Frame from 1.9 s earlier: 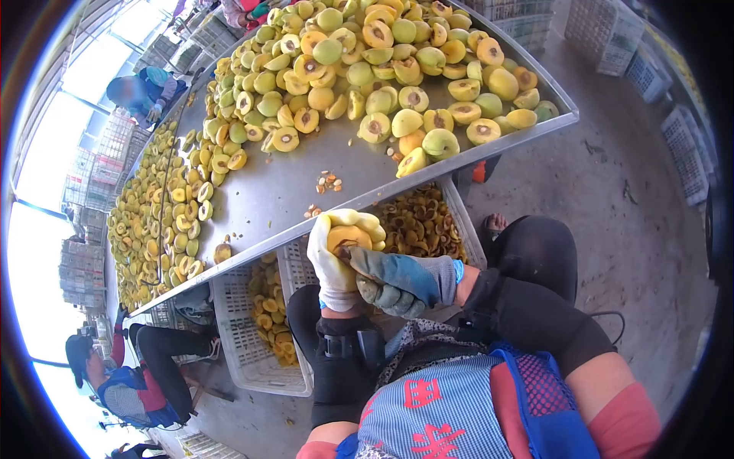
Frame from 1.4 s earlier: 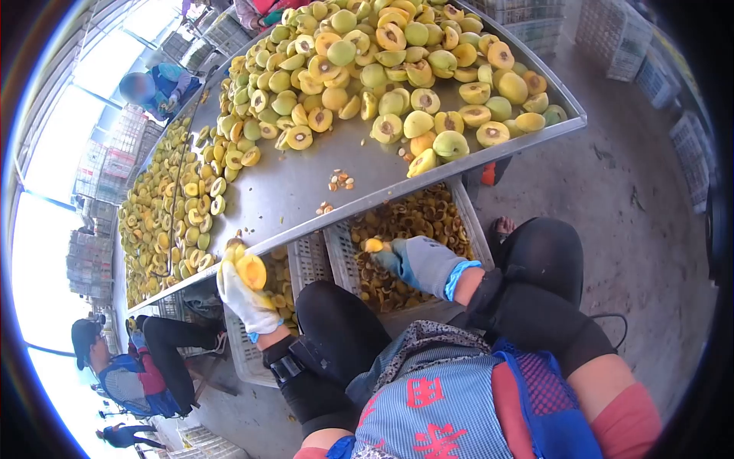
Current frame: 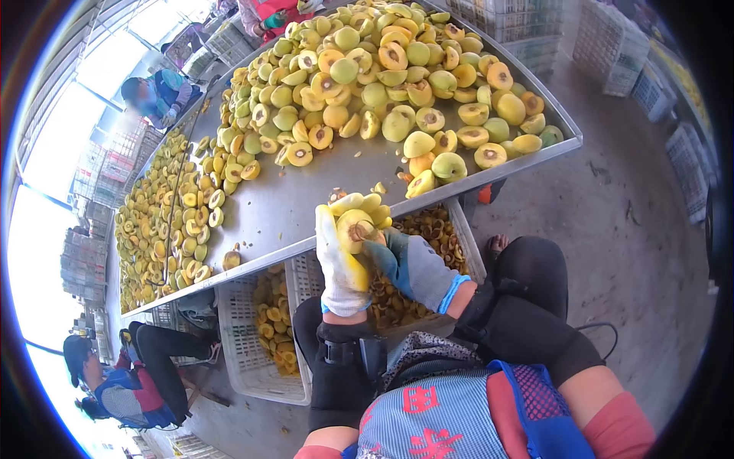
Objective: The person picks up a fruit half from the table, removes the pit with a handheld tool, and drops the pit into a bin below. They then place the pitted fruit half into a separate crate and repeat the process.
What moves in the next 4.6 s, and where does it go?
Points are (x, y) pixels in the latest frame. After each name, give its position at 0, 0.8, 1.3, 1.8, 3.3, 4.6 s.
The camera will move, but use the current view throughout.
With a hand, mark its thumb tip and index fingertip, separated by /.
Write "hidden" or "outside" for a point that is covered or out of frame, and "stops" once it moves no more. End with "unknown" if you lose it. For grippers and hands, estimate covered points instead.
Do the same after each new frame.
pitting tool: (367, 232) (377, 251) hidden hidden (386, 250) (363, 245)
yellow peach half: (354, 228) (361, 237) (337, 236) (354, 244) hidden hidden
yellow peach half: (419, 145) (419, 145) (419, 145) (419, 145) (368, 159) (363, 231)
left hand: (317, 210)/(358, 199) (337, 207)/(375, 218) (345, 221)/(346, 206) (344, 219)/(371, 221) (363, 140)/(369, 137) (339, 214)/(362, 206)
right hand: (368, 248)/(372, 244) (366, 262)/(372, 262) (363, 263)/(353, 271) (358, 261)/(382, 300) (382, 259)/(392, 259) (366, 247)/(360, 268)

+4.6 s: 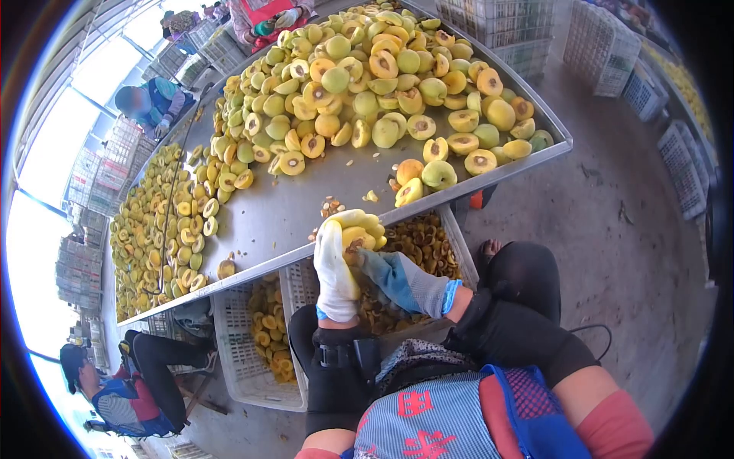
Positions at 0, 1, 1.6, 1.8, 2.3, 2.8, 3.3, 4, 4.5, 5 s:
pitting tool: (356, 254) (380, 279) (382, 278) (383, 264) (369, 227) (365, 244) (357, 272) (376, 256) (387, 246) (370, 241)
yellow peach half: (356, 240) (226, 266) hidden hidden hidden hidden hidden hidden hidden hidden
orange peach half: (409, 171) (409, 171) (380, 166) (352, 156) (356, 224) (359, 234) (333, 245) hidden hidden hidden
yellow peach half: (409, 193) (409, 193) (409, 193) (409, 193) (409, 193) (409, 193) (409, 193) (409, 193) (363, 193) (360, 233)
left hand: (331, 224)/(354, 215) (244, 255)/(235, 248) (385, 171)/(383, 159) (365, 160)/(361, 153) (347, 205)/(361, 196) (330, 223)/(360, 211) (302, 226)/(336, 217) (401, 181)/(378, 165) (362, 176)/(360, 169) (337, 215)/(353, 203)
right hand: (358, 256)/(353, 276) (374, 289)/(389, 288) (382, 290)/(399, 286) (379, 274)/(394, 272) (366, 242)/(361, 243) (366, 246)/(367, 287) (368, 272)/(382, 314) (380, 299)/(388, 299) (383, 259)/(388, 254) (365, 252)/(366, 253)

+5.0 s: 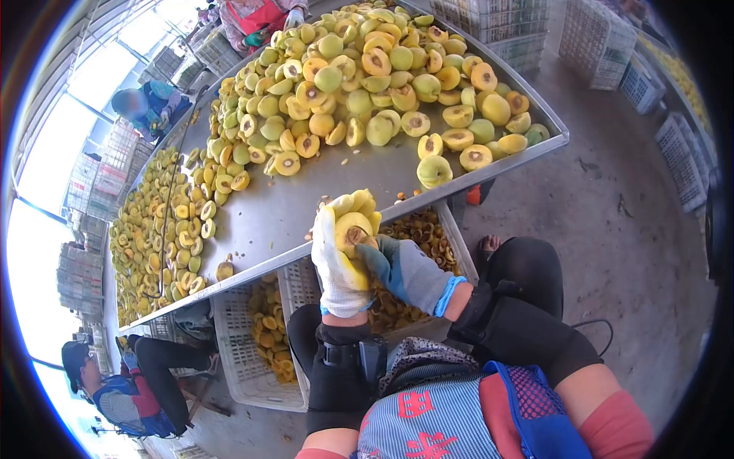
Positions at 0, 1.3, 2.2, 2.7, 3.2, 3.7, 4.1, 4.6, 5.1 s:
pitting tool: (365, 240) (367, 290) (358, 178) (370, 221) (384, 272) (361, 254) (371, 161) (365, 169) (370, 167)
yellow peach half: (353, 232) (219, 292) hidden hidden hidden hidden hidden hidden hidden
peach pit scraps: (327, 206) (327, 206) (359, 203) hidden hidden hidden hidden hidden hidden
left hand: (330, 215)/(346, 201) (227, 287)/(225, 285) (324, 210)/(334, 196) (341, 223)/(354, 211) (310, 197)/(305, 178) (364, 53)/(349, 49) (343, 134)/(341, 124) (268, 87)/(258, 92) (328, 132)/(319, 112)
right hand: (360, 250)/(361, 252) (364, 305)/(380, 300) (356, 195)/(367, 191) (344, 203)/(353, 199) (385, 284)/(384, 269) (366, 255)/(363, 241) (355, 174)/(349, 175) (349, 184)/(343, 181) (352, 180)/(347, 177)

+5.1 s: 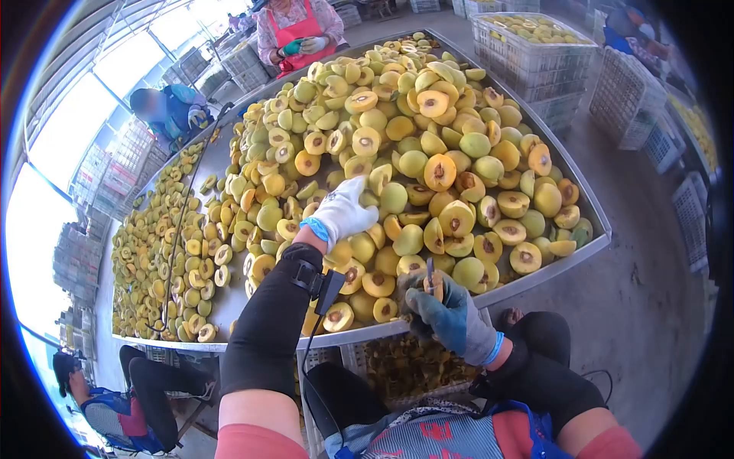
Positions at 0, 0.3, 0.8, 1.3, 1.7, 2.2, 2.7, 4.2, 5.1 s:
pitting tool: (434, 282) (500, 299) (442, 379) (391, 348) (389, 362) hidden hidden (408, 351) (393, 353)
yellow peach half: hidden (318, 230) (329, 264) (373, 349) (377, 357) (390, 365) (393, 374) hidden hidden
yellow peach half: hidden hidden hidden (350, 298) (350, 298) (350, 298) (350, 298) (353, 295) (390, 368)
left hand: (375, 209)/(365, 179) (343, 243)/(330, 211) (344, 269)/(330, 245) (374, 346)/(364, 330) (351, 342)/(373, 333) (379, 344)/(403, 356) (377, 350)/(404, 363) (353, 287)/(329, 283) (394, 348)/(385, 334)
right hand: (414, 296)/(405, 287) (474, 308)/(460, 306) (431, 391)/(427, 391) (386, 365)/(392, 351) (381, 375)/(378, 370) (393, 379)/(408, 407) (396, 390)/(407, 410) (407, 366)/(413, 352) (391, 367)/(387, 357)

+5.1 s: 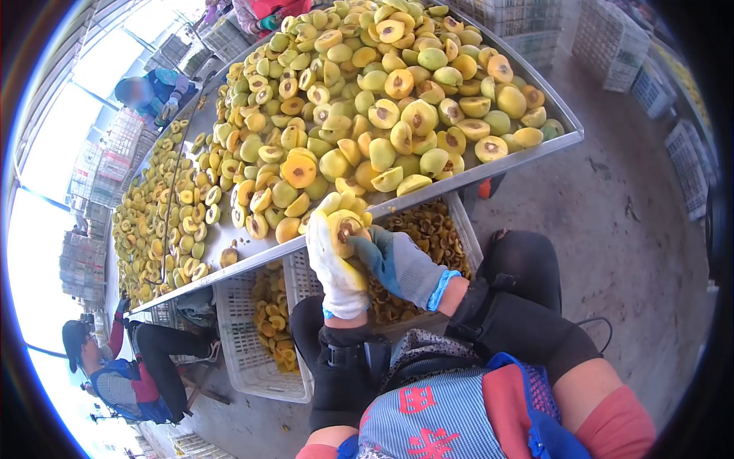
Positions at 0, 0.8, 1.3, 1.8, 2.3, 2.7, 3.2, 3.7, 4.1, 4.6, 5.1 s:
pitting tool: (358, 234) (356, 245) (355, 251) (354, 257) (366, 263) (375, 267) (388, 260) (360, 222) (349, 234) (353, 247) (347, 251)
yellow peach half: (345, 231) (352, 236) (361, 239) (357, 245) (358, 253) (248, 275) hidden hidden hidden hidden hidden
yellow peach half: (288, 229) (288, 229) (288, 229) (288, 229) (288, 229) (288, 229) (288, 224) (268, 212) (325, 230) (336, 242) (340, 244)
left hand: (357, 227)/(345, 207) (324, 219)/(347, 214) (335, 221)/(360, 216) (327, 221)/(354, 221) (329, 227)/(357, 239) (225, 261)/(229, 249) (301, 219)/(274, 221) (294, 216)/(262, 197) (325, 221)/(321, 198) (301, 220)/(341, 209) (300, 231)/(329, 211)
right hand: (353, 243)/(355, 244) (355, 258)/(341, 262) (359, 267)/(350, 275) (356, 270)/(354, 288) (359, 261)/(363, 301) (371, 278)/(382, 280) (374, 231)/(363, 252) (359, 232)/(356, 253) (346, 248)/(346, 240) (346, 258)/(347, 258) (350, 263)/(340, 273)

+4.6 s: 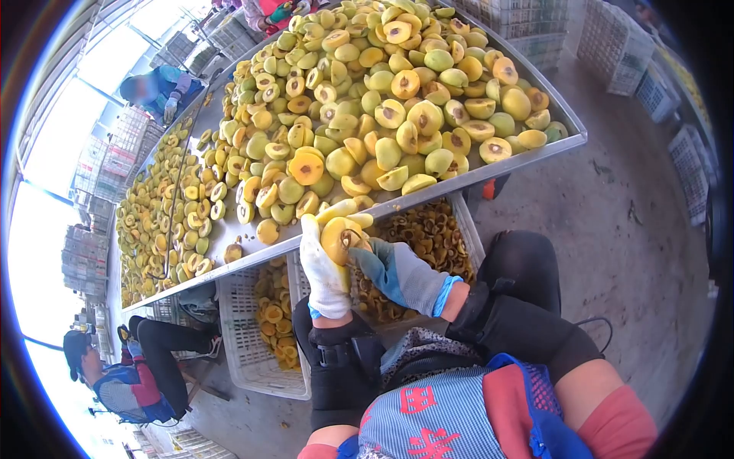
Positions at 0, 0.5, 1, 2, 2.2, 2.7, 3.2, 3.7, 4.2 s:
pitting tool: (358, 243) (352, 248) (351, 248) (351, 249) (360, 235) (357, 233) (357, 247) (362, 257) (353, 263)
yellow peach half: (342, 239) (345, 240) (353, 249) hidden hidden hidden hidden hidden hidden
yellow peach half: (307, 205) (307, 205) (307, 205) (306, 202) (311, 195) (343, 230) (344, 241) (350, 247) (356, 251)
left hand: (307, 216)/(346, 206) (306, 226)/(335, 208) (333, 220)/(363, 237) (318, 197)/(300, 201) (314, 191)/(304, 183) (335, 223)/(330, 204) (321, 221)/(340, 212) (324, 222)/(349, 225) (337, 226)/(361, 235)
right hand: (351, 255)/(351, 255) (355, 259)/(344, 270) (357, 262)/(371, 299) (358, 257)/(348, 265) (359, 250)/(353, 252) (354, 244)/(354, 241) (352, 260)/(362, 255) (358, 269)/(363, 266) (359, 265)/(370, 298)

